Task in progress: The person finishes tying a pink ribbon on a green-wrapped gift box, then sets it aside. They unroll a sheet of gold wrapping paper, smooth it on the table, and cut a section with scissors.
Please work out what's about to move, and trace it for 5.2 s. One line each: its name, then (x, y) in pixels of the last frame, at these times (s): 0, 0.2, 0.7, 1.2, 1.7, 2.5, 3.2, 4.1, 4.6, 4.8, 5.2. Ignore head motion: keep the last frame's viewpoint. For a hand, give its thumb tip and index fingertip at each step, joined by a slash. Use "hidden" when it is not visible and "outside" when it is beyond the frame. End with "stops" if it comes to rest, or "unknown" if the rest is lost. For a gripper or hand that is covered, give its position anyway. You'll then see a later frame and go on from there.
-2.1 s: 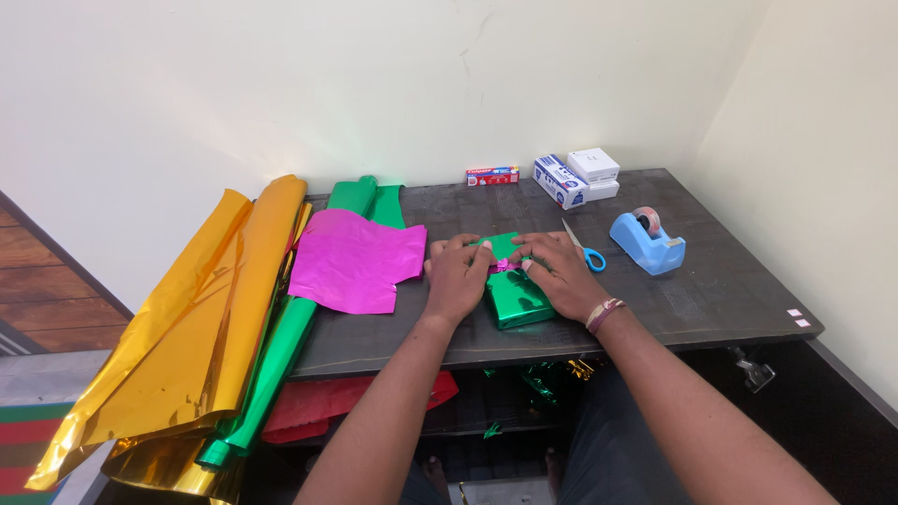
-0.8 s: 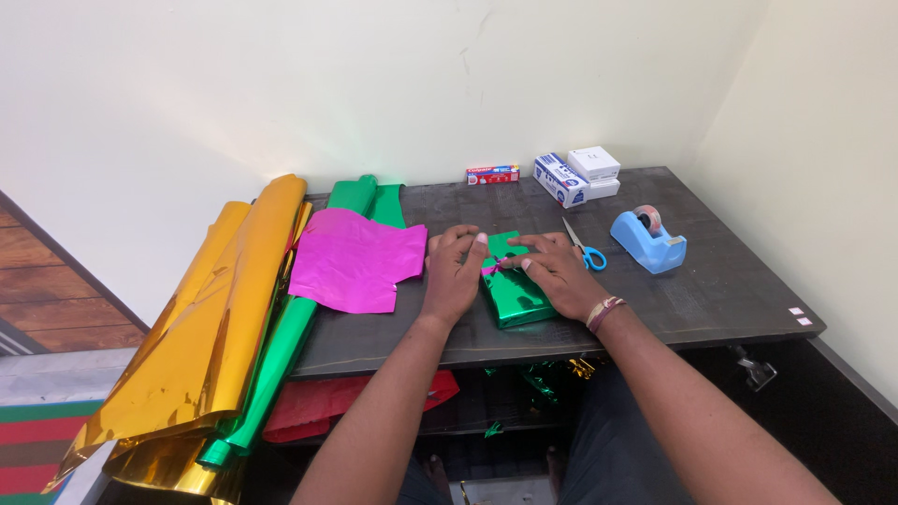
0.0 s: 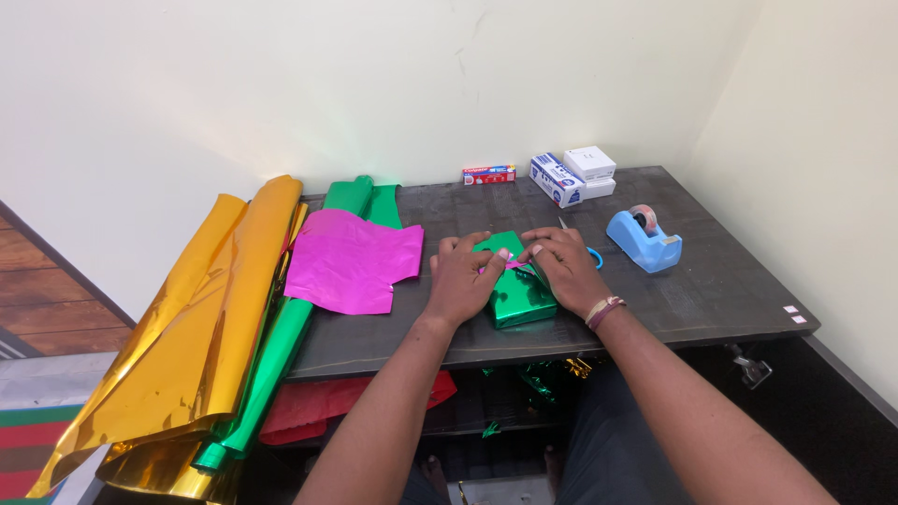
green-wrapped gift box with pink ribbon: (511, 278) (511, 278) (508, 272) (508, 251) (502, 239) (503, 233) (500, 236) (504, 234) (504, 234) (510, 228) (508, 224)
left hand: (505, 259)/(500, 267) (503, 256)/(502, 264) (475, 247)/(470, 267) (483, 262)/(475, 226) (480, 258)/(466, 212) (478, 278)/(468, 208) (479, 279)/(469, 222) (480, 277)/(474, 235) (481, 275)/(475, 234) (486, 275)/(481, 229) (491, 275)/(481, 228)
right hand: (537, 249)/(524, 258) (541, 242)/(531, 249) (534, 245)/(530, 240) (538, 248)/(539, 216) (526, 279)/(534, 210) (524, 275)/(533, 206) (522, 278)/(531, 209) (525, 276)/(526, 230) (526, 273)/(529, 227) (529, 269)/(530, 222) (535, 258)/(533, 221)

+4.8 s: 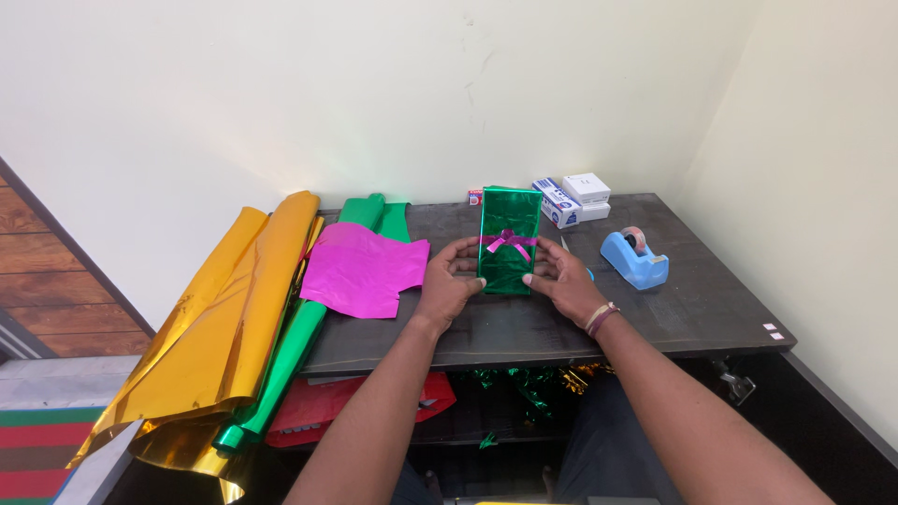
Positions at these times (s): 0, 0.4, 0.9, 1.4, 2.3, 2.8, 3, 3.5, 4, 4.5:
left hand: (485, 283)/(481, 241) (489, 283)/(481, 241) (497, 287)/(483, 238) (496, 282)/(485, 244) (498, 290)/(464, 227) (486, 278)/(451, 219) (488, 275)/(469, 232) (489, 271)/(472, 239) (490, 264)/(478, 252) (489, 256)/(482, 258)
right hand: (525, 279)/(527, 236) (530, 269)/(529, 236) (533, 259)/(527, 242) (534, 254)/(524, 249) (552, 248)/(538, 239) (569, 239)/(545, 246) (571, 238)/(545, 247) (570, 235)/(543, 242) (573, 236)/(550, 236) (556, 249)/(550, 231)

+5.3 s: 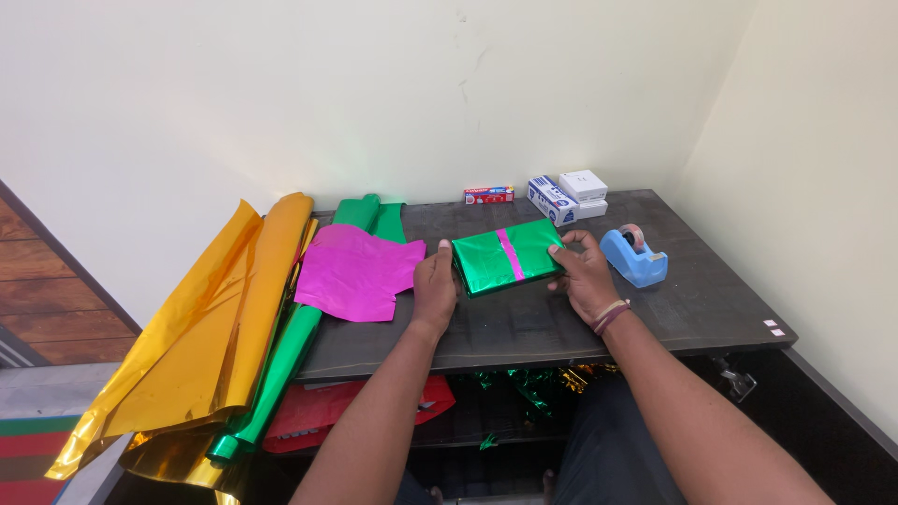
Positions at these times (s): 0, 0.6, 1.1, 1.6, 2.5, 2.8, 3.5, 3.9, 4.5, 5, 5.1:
green-wrapped gift box with pink ribbon: (508, 257) (510, 260) (510, 261) (508, 260) (502, 252) (506, 251) (505, 244) (503, 243) (495, 246) stops
left hand: (444, 241)/(458, 273) (454, 246)/(468, 272) (456, 247)/(469, 273) (452, 243)/(448, 258) (464, 266)/(447, 231) (462, 262)/(449, 231) (463, 258)/(453, 235) (462, 254)/(454, 237) (454, 246)/(449, 234) (463, 255)/(445, 244) (461, 253)/(446, 239)
right hand: (553, 249)/(563, 241) (555, 247)/(562, 244) (556, 245)/(558, 244) (561, 238)/(549, 249) (546, 261)/(541, 241) (547, 264)/(545, 237) (547, 254)/(550, 232) (547, 250)/(549, 233) (539, 255)/(540, 255) (534, 260)/(533, 262) (526, 268)/(526, 271)

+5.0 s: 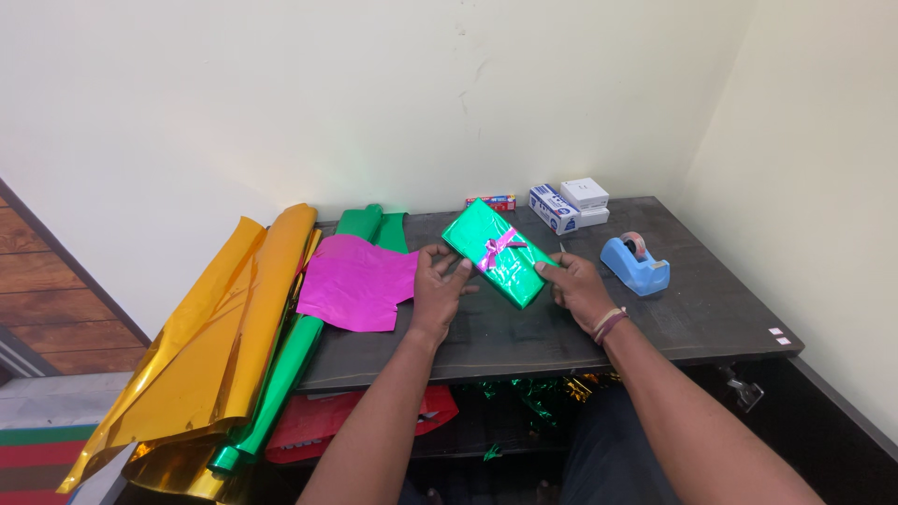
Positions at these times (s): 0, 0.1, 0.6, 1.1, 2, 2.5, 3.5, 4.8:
green-wrapped gift box with pink ribbon: (498, 252) (493, 254) (495, 251) (511, 265) (522, 257) (515, 264) (510, 258) (504, 265)
left hand: (467, 262)/(449, 251) (466, 260)/(451, 246) (489, 289)/(459, 230) (495, 297)/(484, 245) (505, 304)/(482, 240) (484, 293)/(472, 259) (469, 269)/(458, 254) (455, 266)/(448, 253)
right hand: (539, 267)/(538, 269) (530, 275)/(531, 278) (517, 290)/(531, 295) (547, 255)/(536, 269) (550, 256)/(540, 266) (551, 257)/(551, 247) (544, 269)/(554, 249) (549, 269)/(552, 245)

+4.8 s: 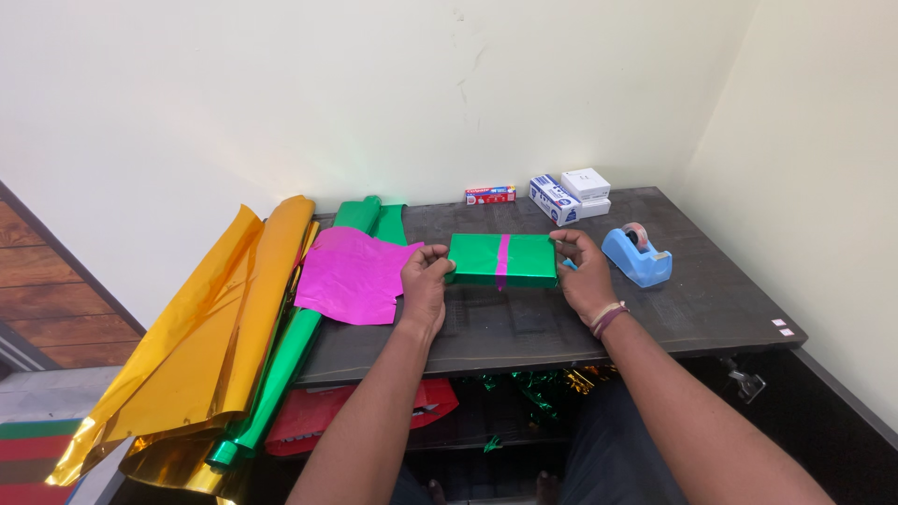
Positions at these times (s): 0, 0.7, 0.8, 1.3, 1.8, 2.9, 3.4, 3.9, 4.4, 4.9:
green-wrapped gift box with pink ribbon: (502, 260) (505, 256) (504, 254) (500, 255) (499, 254) (485, 261) (494, 267) (495, 264) (479, 252) (487, 251)
left hand: (453, 261)/(446, 248) (460, 279)/(452, 236) (459, 278)/(450, 237) (461, 282)/(447, 237) (461, 281)/(445, 234) (463, 257)/(432, 238) (472, 271)/(455, 240) (473, 271)/(456, 239) (464, 269)/(435, 235) (454, 254)/(437, 241)
right hand: (548, 263)/(551, 239) (566, 244)/(554, 227) (565, 241)/(557, 233) (546, 258)/(546, 241) (542, 264)/(547, 230) (521, 304)/(511, 282) (527, 274)/(528, 258) (524, 284)/(520, 260) (524, 280)/(526, 245) (532, 268)/(545, 238)

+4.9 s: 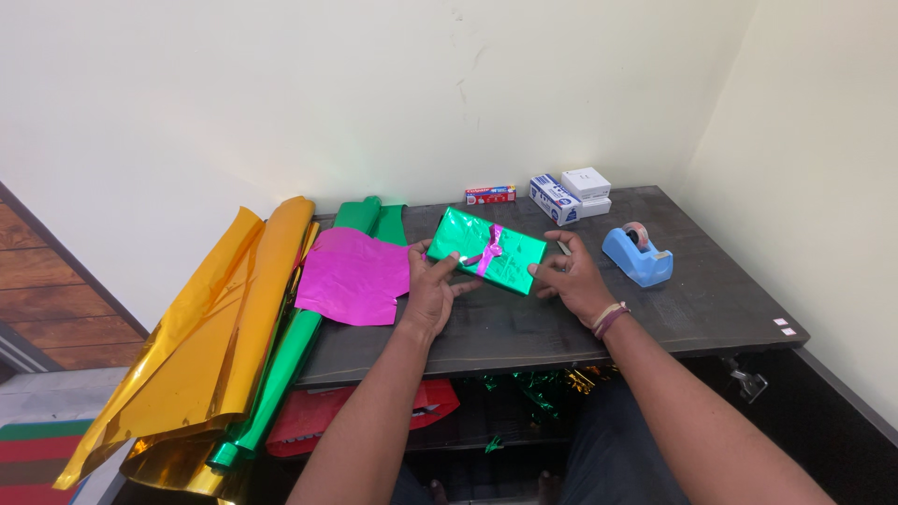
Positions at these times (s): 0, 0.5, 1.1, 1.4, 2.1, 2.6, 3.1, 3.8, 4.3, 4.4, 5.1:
green-wrapped gift box with pink ribbon: (487, 251) (505, 263) (497, 251) stops
left hand: (454, 254)/(437, 241) (451, 246)/(459, 244) (466, 260)/(447, 236) (478, 272)/(457, 235) (484, 290)/(462, 232) (486, 293)/(465, 232) (484, 295)/(465, 235) (485, 292)/(469, 233) (486, 293)/(469, 236) (487, 293)/(471, 244) (489, 293)/(470, 250)
right hand: (533, 268)/(545, 237) (554, 249)/(555, 250) (550, 251)/(550, 233) (527, 275)/(525, 245) (518, 295)/(526, 227) (521, 297)/(526, 233) (523, 298)/(526, 240) (523, 297)/(528, 240) (523, 296)/(526, 240) (522, 296)/(525, 242) (527, 274)/(525, 261)

